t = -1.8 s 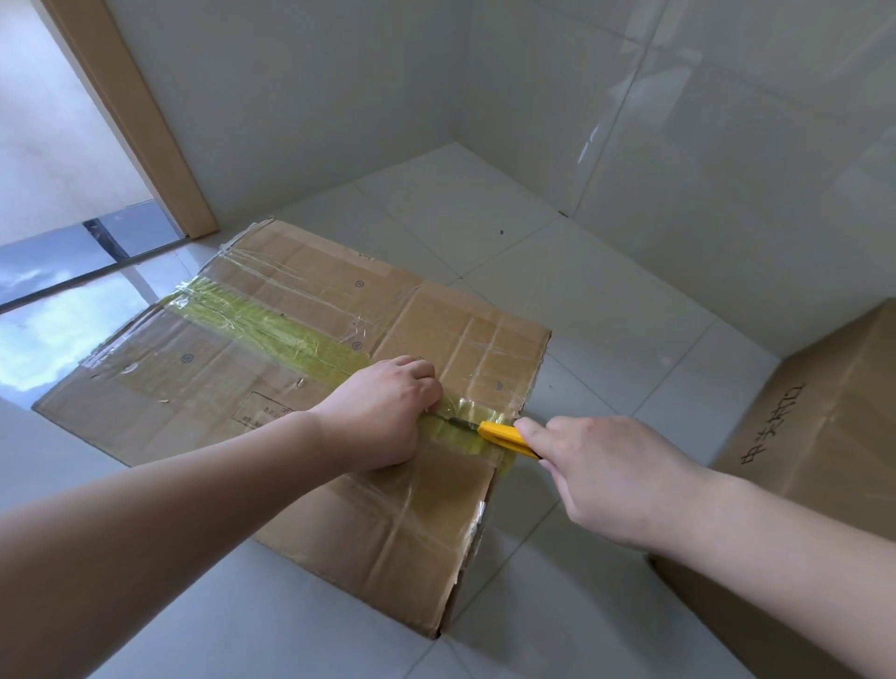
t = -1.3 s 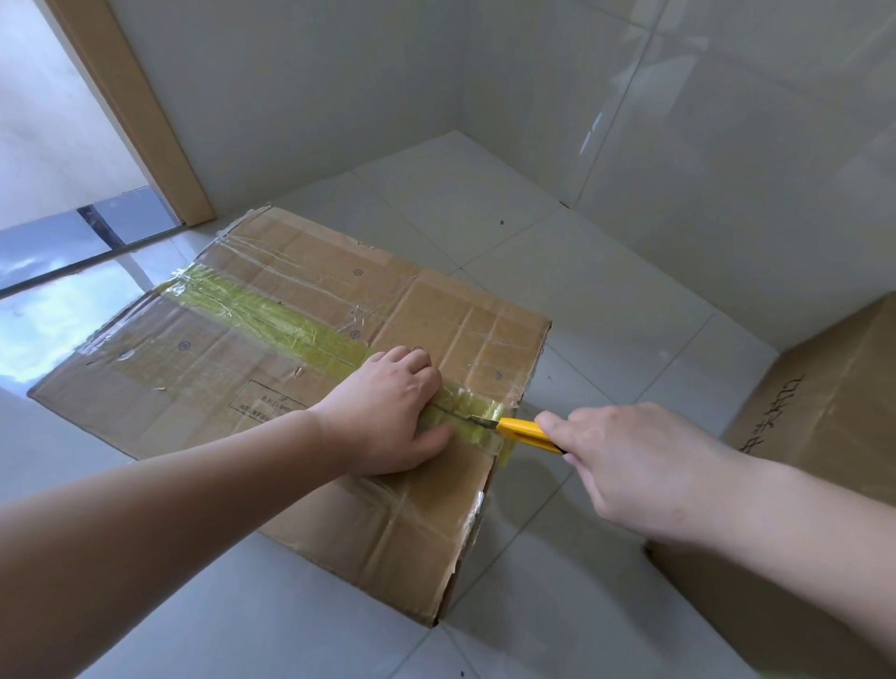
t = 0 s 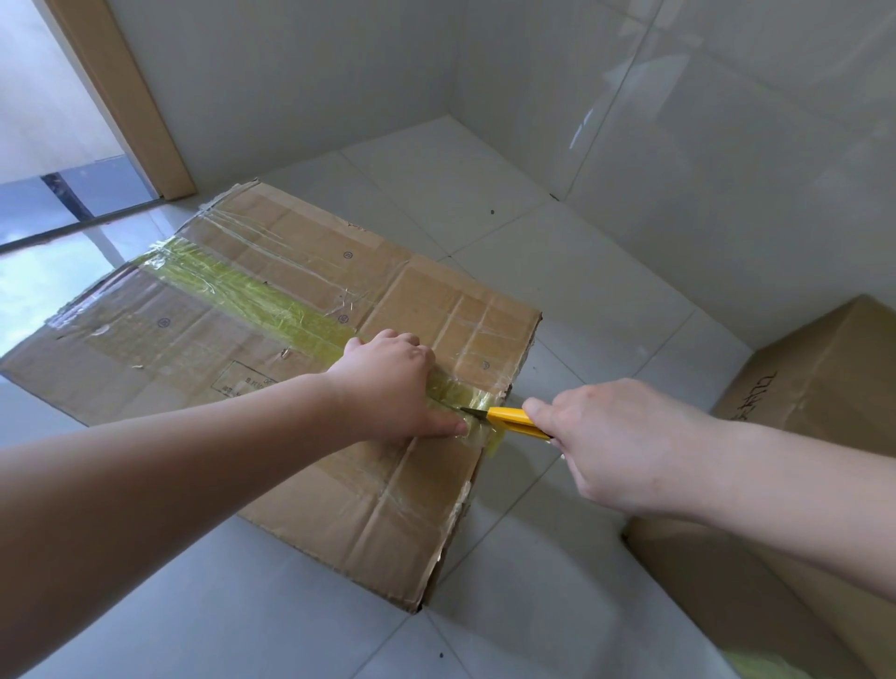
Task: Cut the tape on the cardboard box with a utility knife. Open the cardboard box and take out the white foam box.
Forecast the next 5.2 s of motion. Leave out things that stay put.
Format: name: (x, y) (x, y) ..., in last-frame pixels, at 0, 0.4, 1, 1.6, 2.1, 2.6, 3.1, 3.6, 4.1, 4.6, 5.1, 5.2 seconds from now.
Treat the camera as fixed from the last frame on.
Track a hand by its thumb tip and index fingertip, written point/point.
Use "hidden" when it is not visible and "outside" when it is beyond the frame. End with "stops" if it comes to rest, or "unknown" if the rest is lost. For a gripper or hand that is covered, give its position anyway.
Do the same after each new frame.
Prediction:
yellow utility knife: (524, 423) (540, 430) (624, 412) (595, 345) (616, 298) (665, 304) (662, 325) (664, 338) (665, 350) stops
worn cardboard box with yellow tape: (287, 371) (287, 371) (287, 371) (287, 371) (287, 371) (287, 371) (287, 371) (287, 371) (309, 415) (342, 432) (401, 462) (392, 458)
left hand: (467, 426)/(418, 384) (469, 426)/(418, 384) (474, 425)/(438, 382) (557, 325)/(561, 351) (570, 272)/(581, 291) (628, 241)/(629, 239) (563, 270)/(570, 268) (527, 287)/(542, 279) (336, 339)/(384, 333) (343, 391)/(364, 404) (385, 469)/(400, 490) (379, 469)/(397, 497)
right hand: (560, 439)/(547, 434) (573, 443)/(551, 431) (639, 422)/(606, 385) (609, 338)/(597, 320) (625, 320)/(602, 274) (679, 309)/(685, 306) (681, 339)/(675, 343) (642, 301)/(646, 300) (407, 338)/(417, 270) (420, 391)/(455, 304) (452, 495)/(539, 417) (416, 505)/(465, 411)

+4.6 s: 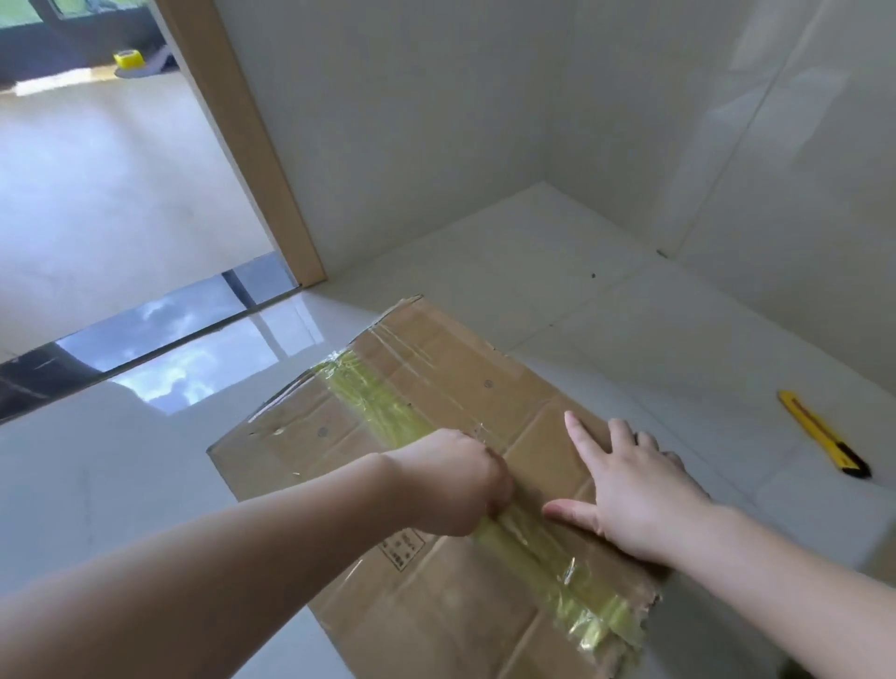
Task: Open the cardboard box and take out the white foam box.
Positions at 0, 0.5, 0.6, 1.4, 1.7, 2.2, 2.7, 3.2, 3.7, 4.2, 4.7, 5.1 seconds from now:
worn cardboard box with yellow tape: (448, 504) (504, 552) (495, 552) (525, 543) (512, 543) (515, 559) (479, 546) (480, 592) (465, 616) (477, 620) (475, 578) (486, 542)
left hand: (464, 498)/(484, 511) (509, 591)/(527, 621) (505, 593)/(525, 630) (546, 649)/(542, 631) (550, 652)/(536, 633) outside outside outside outside outside/(501, 627) (428, 474)/(437, 396) (379, 416)/(359, 339)
right hand: (540, 503)/(570, 404) (580, 629)/(674, 540) (542, 636)/(589, 529) (806, 536)/(793, 453) (660, 600)/(713, 564) (529, 662)/(538, 554) outside/(546, 665) outside outside outside outside (524, 639)/(558, 612)

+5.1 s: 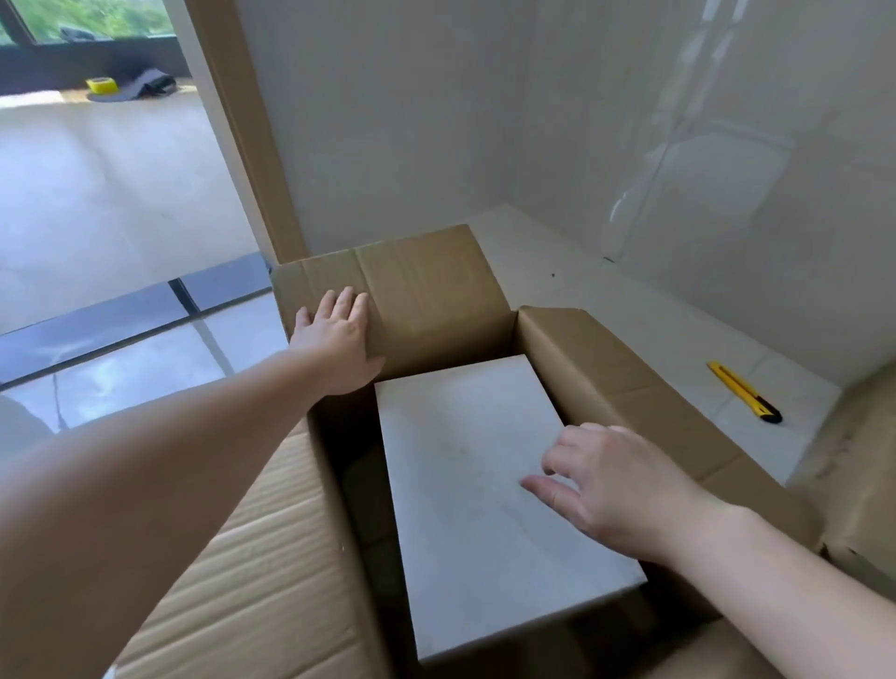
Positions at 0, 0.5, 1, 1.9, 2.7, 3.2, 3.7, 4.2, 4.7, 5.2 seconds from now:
worn cardboard box with yellow tape: (469, 504) (503, 437) stops
white foam box: (490, 493) (490, 493) (489, 484) (534, 347) hidden hidden outside (448, 111) (429, 210) (415, 226)
left hand: (382, 354)/(364, 289) (425, 410)/(369, 368) (461, 474)/(380, 462) (486, 262)/(400, 285) unknown
right hand: (522, 475)/(546, 477) (533, 466)/(547, 443) (524, 446)/(550, 443) (603, 231)/(626, 247) unknown

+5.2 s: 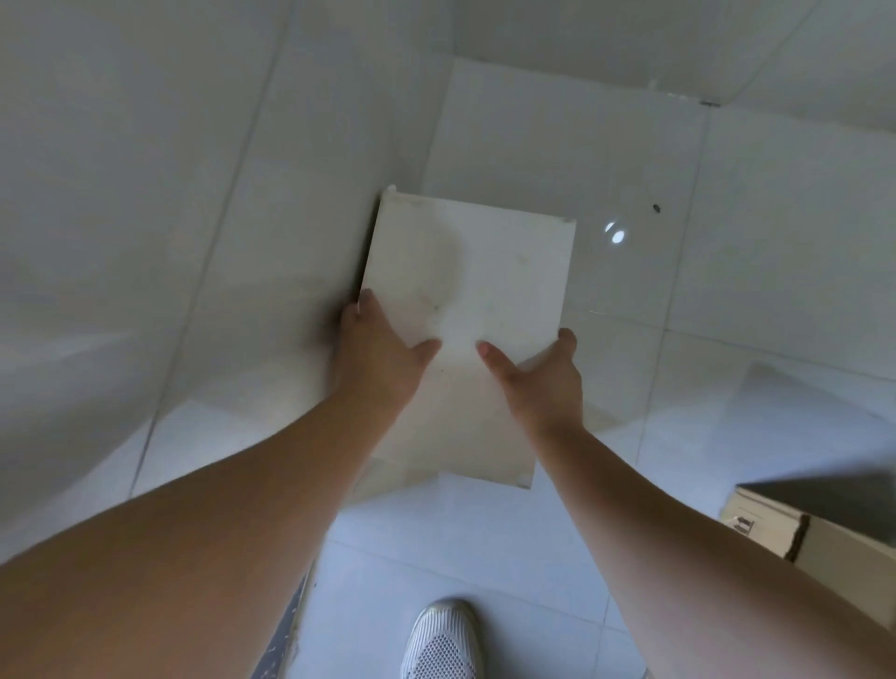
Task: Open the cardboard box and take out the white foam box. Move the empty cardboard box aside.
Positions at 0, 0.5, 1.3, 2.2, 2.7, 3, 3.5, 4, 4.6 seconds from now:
worn cardboard box with yellow tape: (805, 574) (805, 574) (805, 574) (805, 574) (825, 671) (844, 676) outside outside outside
white foam box: (462, 333) (435, 276) stops
left hand: (433, 337)/(363, 294) (616, 363)/(540, 286) unknown
right hand: (479, 341)/(552, 331) outside unknown

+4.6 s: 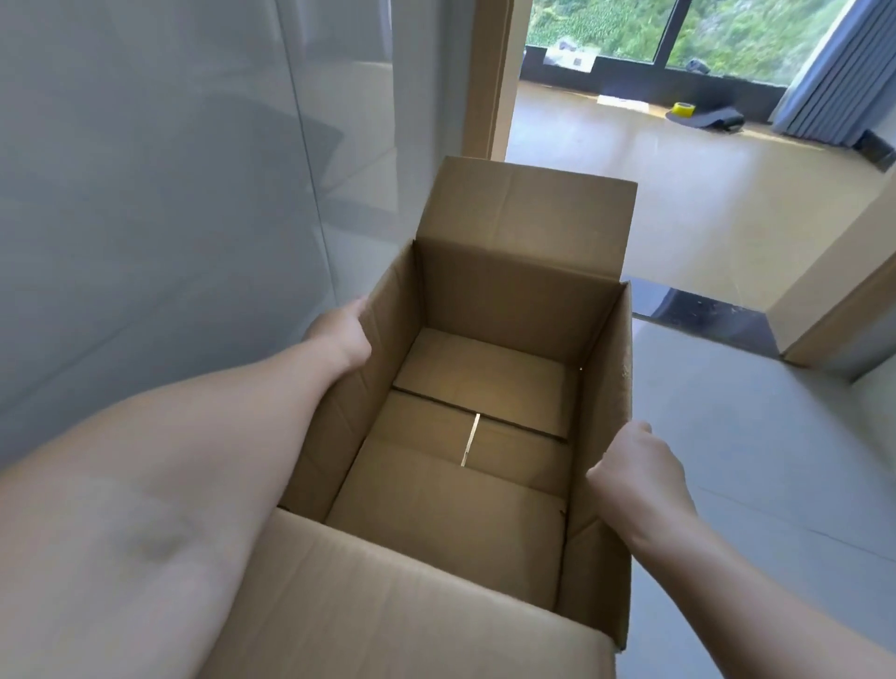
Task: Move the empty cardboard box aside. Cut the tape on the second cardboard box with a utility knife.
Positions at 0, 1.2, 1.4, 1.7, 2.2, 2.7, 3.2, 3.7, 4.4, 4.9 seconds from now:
worn cardboard box with yellow tape: (469, 441) (473, 482) (473, 482) hidden hidden hidden hidden hidden hidden hidden
left hand: (353, 340)/(367, 292) (569, 369)/(578, 349) (745, 432)/(755, 405) outside unknown
right hand: (621, 469)/(623, 453) (606, 519)/(627, 501) (892, 609)/outside outside unknown

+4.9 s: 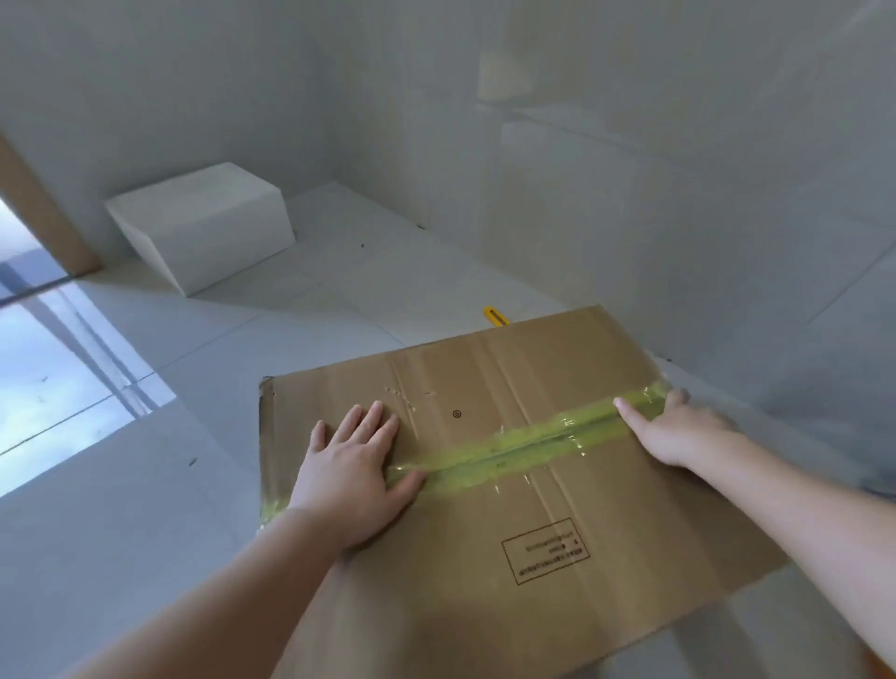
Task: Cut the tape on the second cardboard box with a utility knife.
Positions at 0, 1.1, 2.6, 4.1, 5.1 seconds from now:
yellow utility knife: (498, 319) (498, 319) (510, 332) (529, 348) (486, 377)
taped cardboard box with Chinese writing: (497, 469) (240, 508) (263, 485) stops
left hand: (423, 463)/(394, 406) (409, 430)/(397, 381) (477, 354)/(462, 324) (520, 386)/(517, 380) (512, 509)/(515, 516)
right hand: (616, 398)/(680, 390) (482, 393)/(515, 391) (509, 341)/(508, 339) (540, 344)/(534, 352) (495, 368)/(484, 374)

